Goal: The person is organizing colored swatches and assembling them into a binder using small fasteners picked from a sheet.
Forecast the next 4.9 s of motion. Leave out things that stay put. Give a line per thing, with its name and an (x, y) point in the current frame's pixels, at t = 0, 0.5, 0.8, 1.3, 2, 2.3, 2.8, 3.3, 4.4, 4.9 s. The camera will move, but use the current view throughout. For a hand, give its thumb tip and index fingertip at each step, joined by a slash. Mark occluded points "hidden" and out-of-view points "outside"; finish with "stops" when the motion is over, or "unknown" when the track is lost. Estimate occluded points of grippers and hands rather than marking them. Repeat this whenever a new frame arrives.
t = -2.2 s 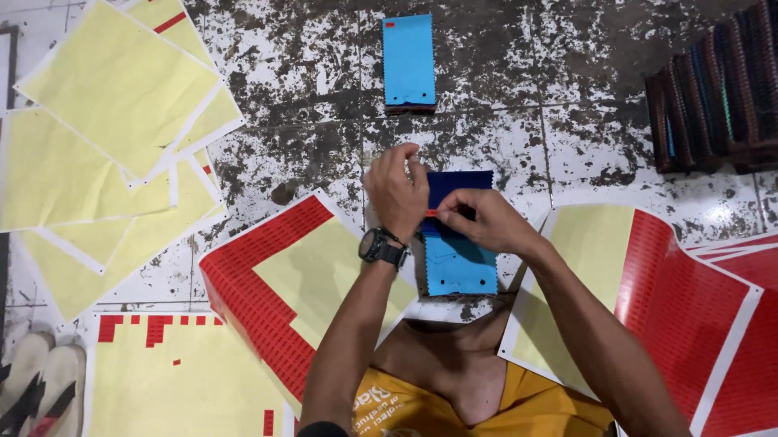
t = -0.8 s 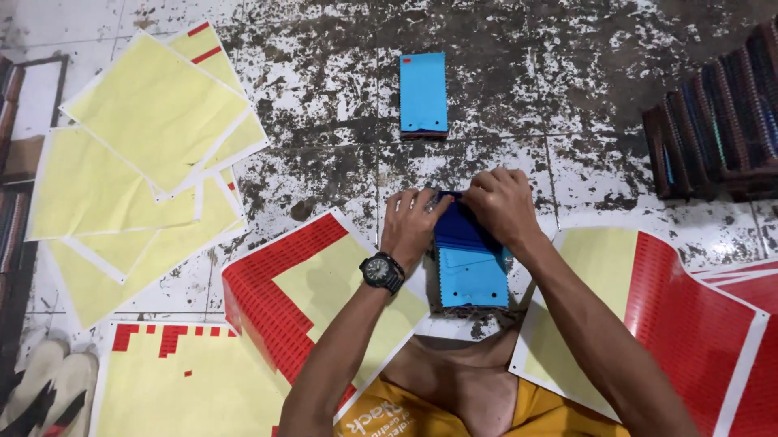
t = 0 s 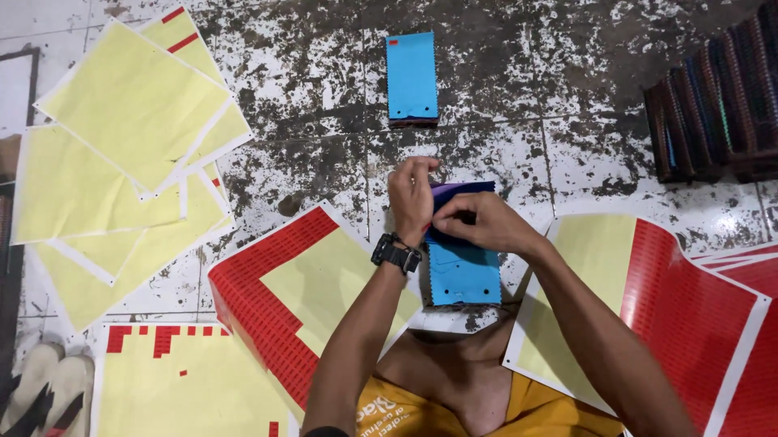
multicolored fabric swatch stack: (463, 246) (463, 246) (463, 246) (463, 246) (462, 248) (461, 248) (454, 251) (454, 252) (468, 250) (538, 255)
small red sticker: (425, 227) (437, 203) (453, 185) (436, 193) (440, 195) hidden hidden hidden hidden hidden
left hand: (421, 162)/(439, 165) (402, 158)/(401, 146) (439, 198)/(435, 199) (411, 199)/(416, 192) (421, 200)/(433, 197) (418, 201)/(433, 194) (427, 201)/(436, 207) (417, 186)/(441, 192) (439, 211)/(442, 186) (613, 310)/(626, 305)
right hand: (444, 229)/(438, 225) (448, 210)/(445, 209) (464, 191)/(463, 191) (447, 200)/(445, 198) (463, 196)/(461, 182) (457, 187)/(467, 192) (460, 257)/(455, 234) (457, 222)/(447, 194) (474, 314)/(464, 302) (643, 360)/(654, 345)

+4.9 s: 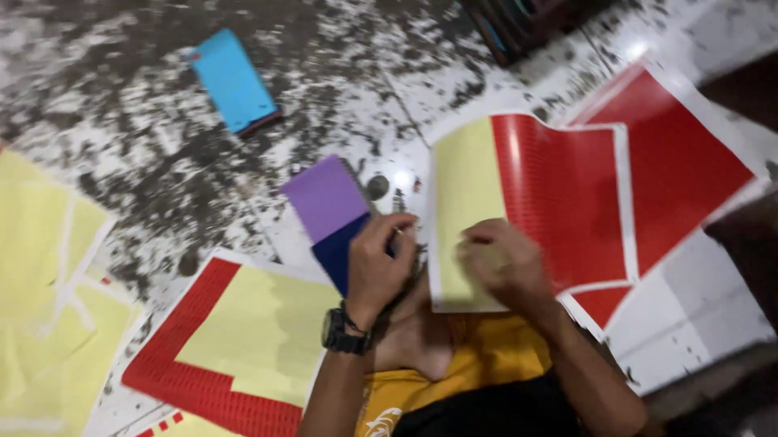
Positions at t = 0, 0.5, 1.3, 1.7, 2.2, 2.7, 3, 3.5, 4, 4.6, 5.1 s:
left hand: (411, 234)/(418, 223) (508, 257)/(501, 246) (507, 245)/(505, 241) (512, 237)/(508, 238) (508, 242)/(499, 221) (505, 240)/(494, 217) (515, 239)/(496, 200) (506, 229)/(486, 199) (505, 230)/(488, 203) (507, 223)/(481, 196) (494, 221)/(469, 197)
right hand: (462, 252)/(463, 235) (508, 256)/(527, 243) (520, 238)/(525, 240) (531, 243)/(525, 235) (515, 237)/(525, 237) (512, 231)/(520, 224) (513, 242)/(519, 233) (511, 222)/(520, 221) (513, 222)/(523, 222) (511, 229)/(521, 218) (507, 218)/(519, 216)

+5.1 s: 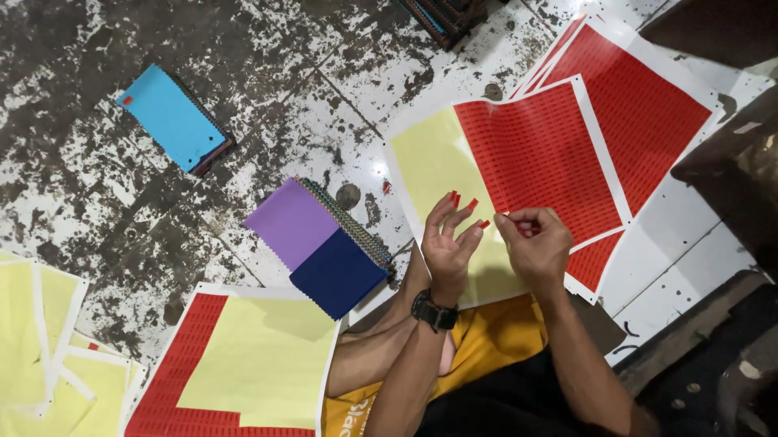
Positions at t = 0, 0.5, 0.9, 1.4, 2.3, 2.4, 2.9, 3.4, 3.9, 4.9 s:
small red sticker: hidden hidden hidden hidden hidden hidden hidden hidden (260, 290) (225, 212)
left hand: (482, 228)/(454, 202) (445, 217)/(436, 199) (440, 220)/(439, 200) (426, 212)/(424, 196) (413, 222)/(407, 204) (413, 222)/(409, 204) (378, 206)/(367, 191) (268, 256)/(283, 237) (217, 300)/(251, 288) (217, 258)/(214, 244)
right hand: (496, 221)/(510, 218) (467, 262)/(478, 238) (495, 210)/(511, 208) (494, 228)/(501, 228) (492, 203)/(507, 199) (492, 200)/(505, 197) (435, 273)/(445, 269) (355, 272)/(358, 247) (276, 285)/(270, 284) (239, 211)/(237, 208)

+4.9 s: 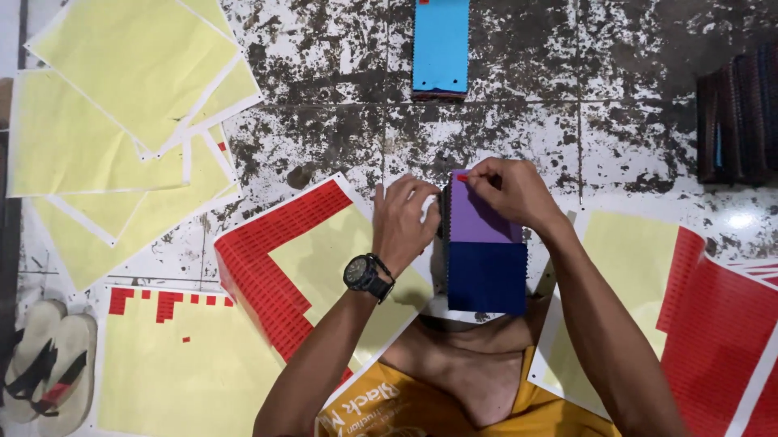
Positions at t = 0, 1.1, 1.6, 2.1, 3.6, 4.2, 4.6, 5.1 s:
small red sticker: hidden hidden hidden hidden (450, 189) (463, 180) (466, 176) (468, 174)
left hand: (430, 204)/(436, 193) (434, 196)/(455, 175) (430, 201)/(444, 156) (430, 199)/(448, 162) (429, 189)/(431, 161) (430, 186)/(444, 165) (432, 194)/(445, 188) (443, 188)/(464, 178)
right hand: (474, 186)/(471, 182) (485, 170)/(491, 176) (468, 198)/(466, 192) (468, 186)/(464, 186) (475, 217)/(473, 207) (475, 189)/(474, 186) (478, 185)/(477, 184) (490, 179)/(489, 157)

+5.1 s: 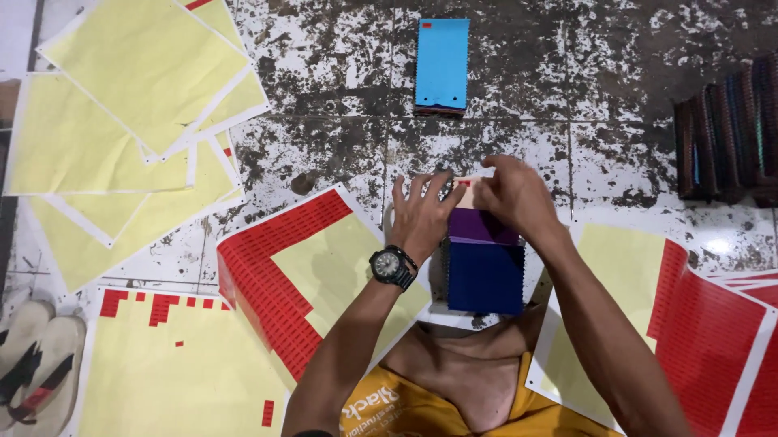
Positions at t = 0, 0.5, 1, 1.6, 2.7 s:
small red sticker: hidden hidden (461, 206) (466, 179) (462, 180)
left hand: (441, 195)/(460, 187) (429, 201)/(450, 177) (444, 189)/(448, 169) (433, 197)/(446, 194) (431, 199)/(447, 180)
right hand: (485, 188)/(484, 168) (492, 193)/(502, 201) (476, 213)/(471, 210) (477, 183)/(475, 186) (490, 180)/(489, 178)

